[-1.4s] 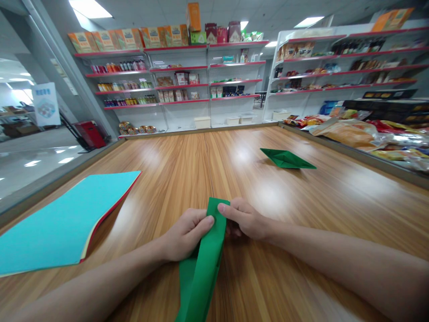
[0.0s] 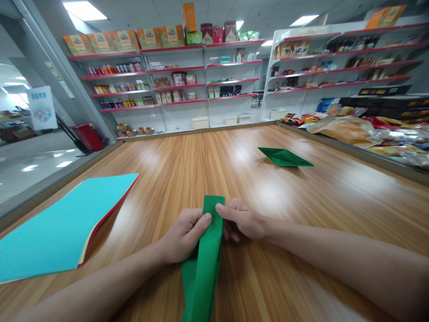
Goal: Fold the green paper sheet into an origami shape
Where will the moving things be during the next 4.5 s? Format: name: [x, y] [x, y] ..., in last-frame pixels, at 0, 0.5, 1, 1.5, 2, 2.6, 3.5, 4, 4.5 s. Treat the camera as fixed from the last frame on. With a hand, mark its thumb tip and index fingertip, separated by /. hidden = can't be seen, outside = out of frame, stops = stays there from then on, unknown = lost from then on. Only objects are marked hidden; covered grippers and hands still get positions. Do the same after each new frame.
green paper sheet with a folded strip: [206, 259] [210, 258] [210, 254] [211, 251] [212, 253] [212, 251] [209, 248] [212, 247] [216, 241]
left hand: [216, 216]/[223, 241] [220, 218]/[224, 241] [217, 217]/[222, 238] [216, 214]/[216, 233] [217, 215]/[215, 235] [215, 213]/[212, 233] [210, 211]/[208, 228] [212, 211]/[206, 228] [221, 210]/[220, 224]
right hand: [217, 205]/[227, 238] [219, 218]/[230, 245] [219, 218]/[229, 243] [222, 227]/[229, 246] [220, 222]/[229, 245] [219, 227]/[232, 242] [214, 221]/[226, 240] [217, 231]/[231, 243] [221, 215]/[232, 230]

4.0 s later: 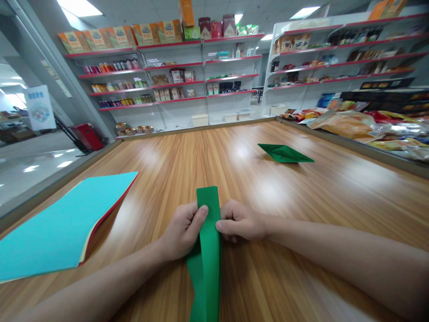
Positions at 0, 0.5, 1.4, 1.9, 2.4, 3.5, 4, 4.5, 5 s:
green paper sheet with a folded strip: [209, 245] [214, 239] [214, 238] [213, 239] [212, 240] [216, 234] [214, 232] [219, 230] [214, 228]
left hand: [209, 208]/[203, 226] [219, 207]/[218, 221] [211, 208]/[208, 227] [208, 208]/[204, 228] [208, 208]/[203, 228] [213, 206]/[210, 219] [210, 206]/[207, 221] [211, 202]/[208, 218] [207, 202]/[205, 217]
right hand: [214, 229]/[230, 241] [219, 212]/[231, 228] [216, 214]/[230, 233] [214, 216]/[228, 234] [214, 220]/[231, 238] [216, 213]/[233, 232] [214, 215]/[233, 233] [217, 220]/[242, 232] [220, 200]/[232, 233]

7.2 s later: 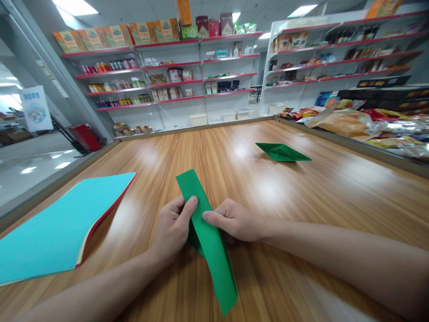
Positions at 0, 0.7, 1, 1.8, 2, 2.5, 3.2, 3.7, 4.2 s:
green paper sheet with a folded strip: [204, 229] [201, 226] [201, 225] [193, 222] [192, 220] [192, 219] [189, 216] [193, 220] [204, 247]
left hand: [196, 198]/[194, 211] [193, 196]/[193, 210] [192, 195]/[189, 211] [181, 193]/[180, 207] [180, 193]/[179, 208] [180, 192]/[175, 209] [178, 191]/[175, 208] [180, 187]/[176, 189] [204, 202]/[203, 209]
right hand: [203, 216]/[227, 240] [205, 228]/[230, 246] [206, 228]/[231, 244] [202, 236]/[227, 249] [202, 237]/[227, 249] [205, 242]/[232, 257] [213, 264]/[236, 257] [207, 251]/[230, 257] [201, 242]/[223, 255]

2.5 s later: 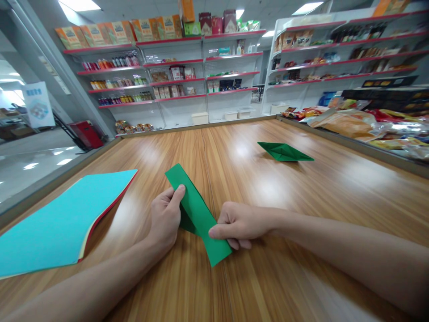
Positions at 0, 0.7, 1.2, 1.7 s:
green paper sheet with a folded strip: [196, 213] [194, 210] [197, 215] [209, 240]
left hand: [185, 187]/[179, 203] [182, 186]/[179, 202] [185, 182]/[180, 183] [210, 196]/[208, 204]
right hand: [210, 236]/[236, 251] [218, 257]/[240, 251] [212, 245]/[235, 251] [206, 235]/[228, 249]

